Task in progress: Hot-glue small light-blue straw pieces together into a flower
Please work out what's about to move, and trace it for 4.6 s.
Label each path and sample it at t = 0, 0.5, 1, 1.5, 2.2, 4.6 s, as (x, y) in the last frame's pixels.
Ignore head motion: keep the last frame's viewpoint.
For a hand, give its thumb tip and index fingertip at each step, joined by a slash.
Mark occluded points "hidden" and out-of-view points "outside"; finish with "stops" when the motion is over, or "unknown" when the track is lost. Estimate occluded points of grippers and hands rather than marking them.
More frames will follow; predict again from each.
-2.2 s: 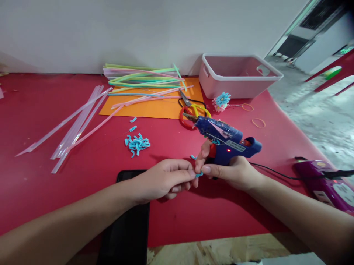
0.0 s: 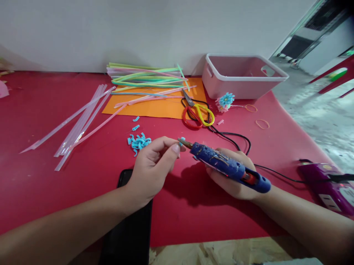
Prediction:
small light-blue straw piece: (181, 141) (181, 141) (181, 141) (181, 140) (191, 154) (179, 138)
left hand: (178, 144)/(182, 152) (178, 145)/(182, 152) (178, 143)/(181, 152) (178, 144)/(182, 152) (187, 154)/(186, 166) (179, 142)/(175, 148)

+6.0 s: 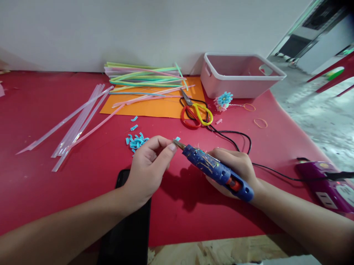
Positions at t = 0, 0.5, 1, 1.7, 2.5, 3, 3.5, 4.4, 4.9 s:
blue hot glue gun: (215, 170) (233, 154) (231, 153) (239, 143) (227, 143) (229, 137) (228, 149) (220, 157) (220, 157)
small light-blue straw piece: (176, 140) (176, 131) hidden hidden hidden hidden hidden hidden hidden
small light-blue straw piece: (195, 157) (195, 157) (195, 157) hidden hidden (197, 160) (178, 130) stops
left hand: (174, 144)/(172, 153) (176, 134)/(172, 141) (130, 135)/(139, 140) (186, 167)/(194, 171) (197, 161)/(189, 157) (192, 166)/(193, 164) (182, 136)/(177, 139) stops
right hand: (205, 171)/(210, 172) (210, 158)/(215, 162) (210, 156)/(213, 159) (212, 148)/(215, 148) (196, 158)/(200, 159) (197, 156)/(206, 154) (209, 160)/(212, 160) (210, 166)/(214, 166) (210, 167)/(213, 166)

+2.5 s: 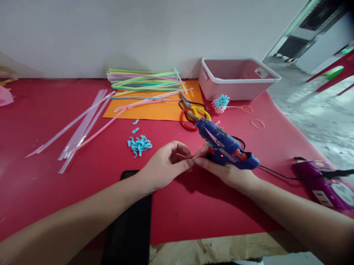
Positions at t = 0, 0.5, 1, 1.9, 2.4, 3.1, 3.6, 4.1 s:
blue hot glue gun: (223, 144) (225, 138) (225, 150) (217, 157) (217, 157) (217, 158) (216, 159) (214, 162)
small light-blue straw piece: hidden (195, 161) (177, 133) (178, 134) (177, 134) (177, 135) stops
left hand: (195, 162)/(188, 158) (191, 166)/(192, 164) (181, 138)/(176, 141) (183, 139)/(176, 141) (182, 139)/(175, 141) (180, 139)/(174, 144) (179, 141)/(173, 146) (178, 140)/(172, 147)
right hand: (194, 159)/(199, 160) (195, 157)/(204, 155) (207, 160)/(210, 161) (208, 166)/(211, 166) (208, 167)/(211, 166) (207, 169)/(212, 168) (207, 169)/(212, 169) (207, 170)/(211, 170)

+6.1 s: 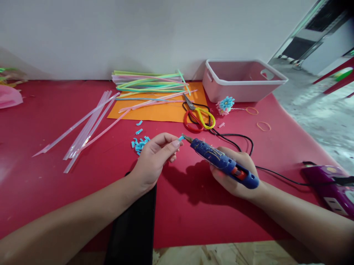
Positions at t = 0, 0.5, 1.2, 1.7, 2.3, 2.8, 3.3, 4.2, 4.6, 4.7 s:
blue hot glue gun: (221, 161) (218, 161) (217, 163) (217, 165) (217, 166) (220, 162) (219, 162) (219, 167) stops

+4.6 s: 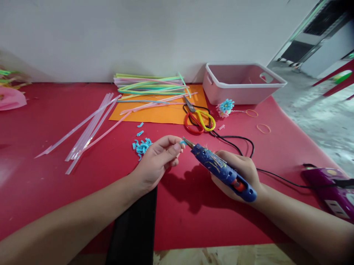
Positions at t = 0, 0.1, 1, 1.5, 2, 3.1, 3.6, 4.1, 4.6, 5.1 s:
blue hot glue gun: (220, 170) (220, 170) (226, 166) (223, 167) (224, 168) (243, 154) (232, 153) (242, 162) (237, 155) (216, 165)
small light-blue straw piece: (183, 143) (183, 143) (186, 141) (186, 142) (186, 143) (199, 161) (200, 166) (201, 170) (187, 147) (181, 144)
left hand: (188, 145)/(181, 148) (188, 145)/(181, 148) (187, 146)/(181, 149) (186, 147)/(184, 148) (187, 147)/(184, 150) (191, 165)/(195, 167) (191, 171)/(193, 175) (203, 168)/(196, 181) (187, 151)/(185, 157) (180, 145)/(179, 153)
right hand: (210, 174)/(213, 171) (210, 174)/(216, 173) (212, 170)/(218, 171) (212, 171)/(217, 171) (211, 171)/(216, 170) (211, 161)/(216, 161) (201, 167)/(208, 161) (204, 166)/(212, 163) (209, 163)/(212, 163) (207, 171)/(213, 172)

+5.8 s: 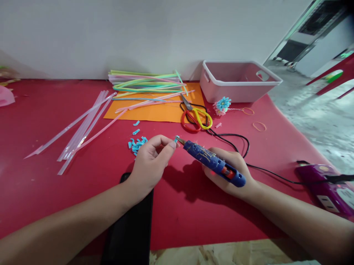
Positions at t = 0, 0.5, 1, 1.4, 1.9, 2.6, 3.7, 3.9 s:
blue hot glue gun: (211, 161) (212, 161) (212, 163) (212, 163) (213, 164) (219, 159) (221, 130) (221, 133)
small light-blue straw piece: (176, 139) (177, 138) (177, 138) (177, 138) (177, 138) (173, 137) (164, 172) (164, 172)
left hand: (175, 143)/(174, 150) (175, 143)/(177, 148) (176, 144)/(177, 151) (175, 143)/(177, 150) (175, 143)/(175, 151) (171, 141)/(173, 147) (137, 130)/(135, 125) (141, 121)/(135, 122)
right hand: (204, 169)/(210, 171) (203, 169)/(211, 171) (203, 169)/(212, 173) (204, 170)/(210, 172) (205, 171)/(212, 173) (207, 164)/(213, 165) (215, 148)/(215, 143) (214, 148)/(208, 140)

